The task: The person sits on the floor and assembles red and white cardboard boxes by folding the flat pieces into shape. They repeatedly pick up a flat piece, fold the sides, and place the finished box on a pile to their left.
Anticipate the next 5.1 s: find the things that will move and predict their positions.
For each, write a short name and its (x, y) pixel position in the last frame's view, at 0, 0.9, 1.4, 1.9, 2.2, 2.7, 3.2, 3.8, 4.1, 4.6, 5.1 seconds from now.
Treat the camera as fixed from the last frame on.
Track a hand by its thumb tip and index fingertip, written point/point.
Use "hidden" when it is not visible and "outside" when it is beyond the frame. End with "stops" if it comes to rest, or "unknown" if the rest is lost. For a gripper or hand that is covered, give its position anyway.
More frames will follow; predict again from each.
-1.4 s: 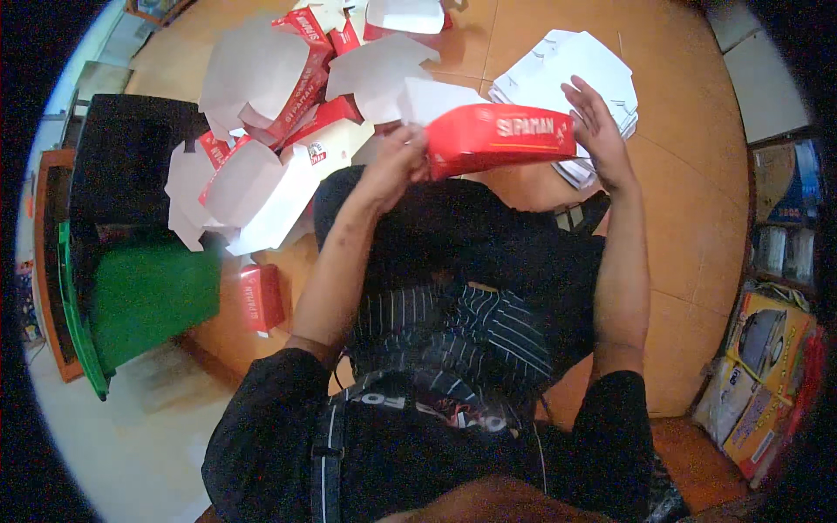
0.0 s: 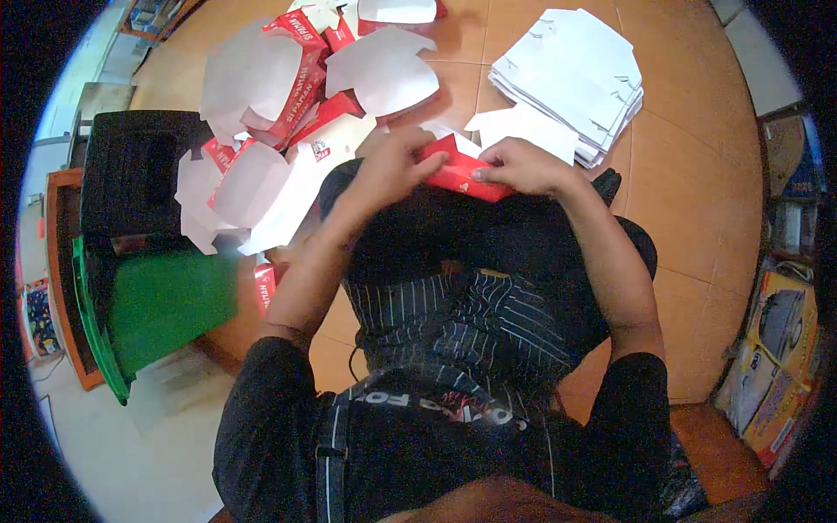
red and white cardboard box: (473, 160) (470, 156) (477, 127) (461, 158) (458, 152) (464, 118) (468, 143) (288, 126) (205, 197) (269, 192) (269, 192)
left hand: (445, 157)/(435, 152) (454, 165)/(440, 167) (446, 138)/(437, 143) (454, 160)/(448, 169) (450, 157)/(445, 164) (397, 121)/(393, 110) (401, 116)/(414, 114) (208, 152)/(227, 142) (242, 251)/(251, 242) (209, 494)/(188, 473) (335, 60)/(341, 49)
right hand: (479, 178)/(487, 180) (500, 138)/(506, 131) (522, 109)/(523, 110) (481, 146)/(483, 141) (475, 153)/(474, 143) (529, 116)/(525, 113) (535, 106)/(509, 111) (568, 91)/(546, 85) (548, 89)/(542, 88) (551, 91)/(560, 87) (503, 84)/(503, 61)

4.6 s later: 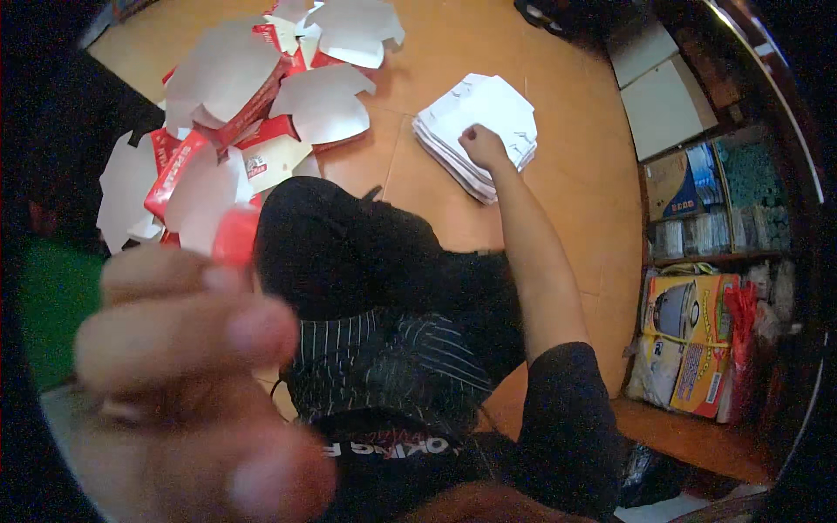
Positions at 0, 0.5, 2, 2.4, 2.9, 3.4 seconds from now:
red and white cardboard box blank: (480, 124) (478, 120) (433, 135) (430, 134) (411, 149) (414, 152)
left hand: (249, 454)/(235, 385) (352, 66)/(363, 59) (428, 131)/(427, 142) (431, 140)/(435, 150) (434, 152)/(428, 162) (439, 154)/(437, 158)
right hand: (458, 140)/(465, 137) (415, 133)/(418, 113) (464, 127)/(467, 125) (465, 128)/(468, 128) (464, 140)/(468, 140) (460, 149)/(464, 147)

